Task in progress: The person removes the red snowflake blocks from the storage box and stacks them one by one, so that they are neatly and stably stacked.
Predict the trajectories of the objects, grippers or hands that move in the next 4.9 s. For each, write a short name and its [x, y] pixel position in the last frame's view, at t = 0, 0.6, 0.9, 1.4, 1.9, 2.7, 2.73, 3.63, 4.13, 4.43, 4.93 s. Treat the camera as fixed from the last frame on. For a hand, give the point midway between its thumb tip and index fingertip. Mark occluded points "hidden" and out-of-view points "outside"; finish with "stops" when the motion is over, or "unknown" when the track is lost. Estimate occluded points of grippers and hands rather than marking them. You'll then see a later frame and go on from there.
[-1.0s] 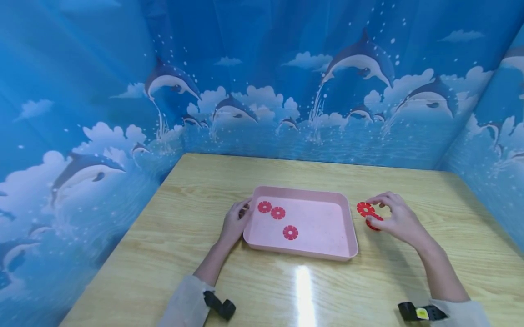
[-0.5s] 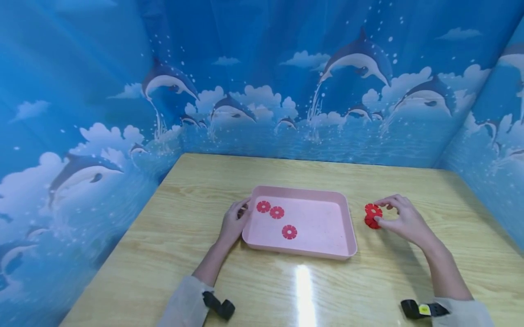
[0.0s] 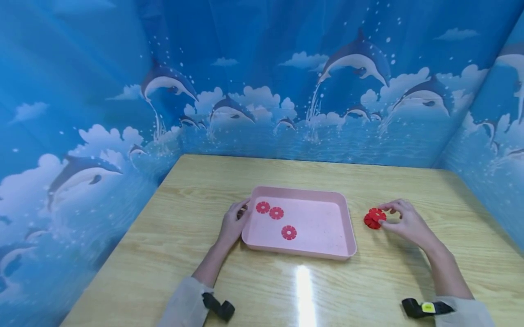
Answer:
right hand: [379, 216] [378, 219] [378, 219] [377, 219] [377, 219] [376, 218] [377, 218] [376, 218] [375, 212] [363, 206] [323, 204]

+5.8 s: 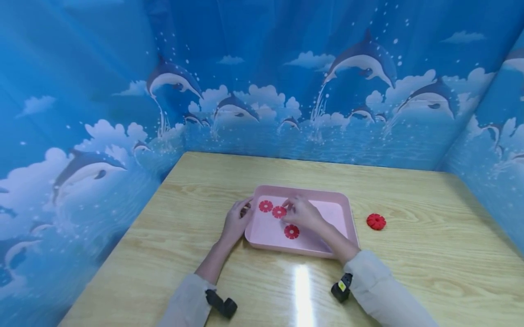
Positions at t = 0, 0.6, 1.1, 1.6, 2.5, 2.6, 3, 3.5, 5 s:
red snowflake block: [279, 213] [280, 212] [283, 210] [295, 209] [324, 209] [328, 209] [347, 208] [370, 208] [380, 218]
right hand: [282, 214] [280, 214] [283, 212] [296, 212] [326, 212] [330, 212] [350, 210] [372, 209] [384, 219]

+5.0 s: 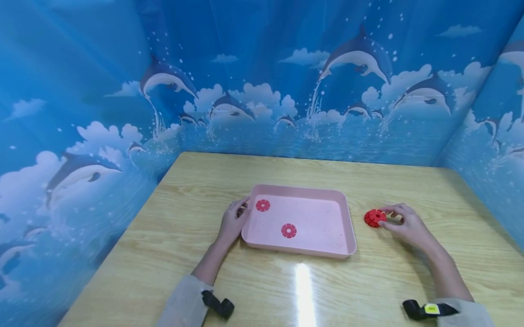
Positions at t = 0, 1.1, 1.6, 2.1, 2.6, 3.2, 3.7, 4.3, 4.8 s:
right hand: [381, 216] [378, 216] [378, 216] [378, 216] [378, 216] [377, 216] [377, 213] [344, 204] [299, 202]

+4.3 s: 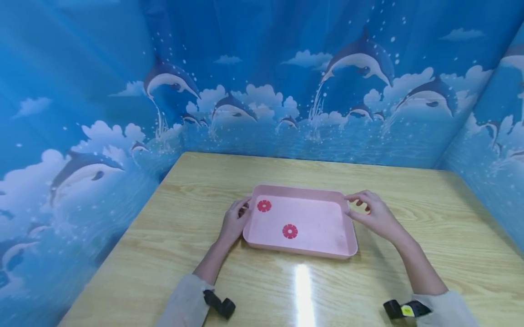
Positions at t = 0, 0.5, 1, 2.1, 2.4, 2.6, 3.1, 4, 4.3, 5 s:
red snowflake block: [264, 206] [264, 206] [264, 206] [264, 206] [264, 206] [264, 207] [268, 203] [299, 200] [319, 200] [359, 202]
right hand: [346, 205] [300, 203] [271, 203] [267, 207] [267, 207] [267, 207] [270, 205] [304, 203] [324, 203] [364, 205]

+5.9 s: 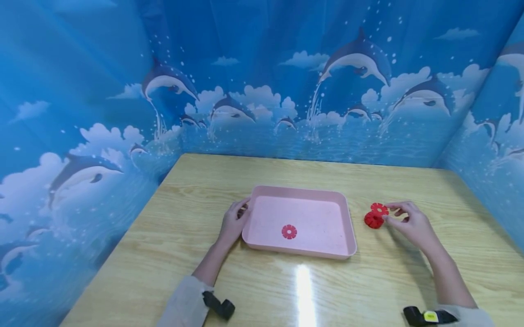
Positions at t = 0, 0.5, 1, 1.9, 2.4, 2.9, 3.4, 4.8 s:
right hand: [386, 212] [383, 216] [383, 218] [382, 218] [381, 218] [381, 217] [357, 211] [292, 233]

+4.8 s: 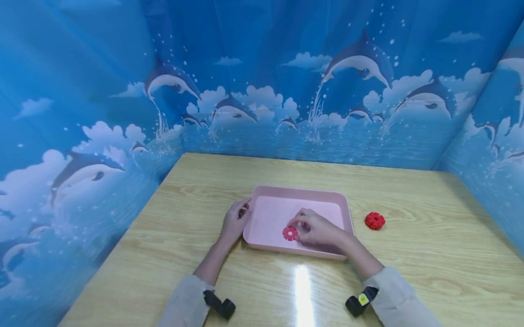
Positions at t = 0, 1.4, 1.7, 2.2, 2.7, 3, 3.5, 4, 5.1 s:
red snowflake block: [290, 233] [303, 227] [317, 221] [347, 212] [371, 212] [377, 214] [378, 216] [377, 217] hidden
right hand: [292, 233] [306, 229] [320, 224] [350, 215] [373, 215] [380, 217] stops

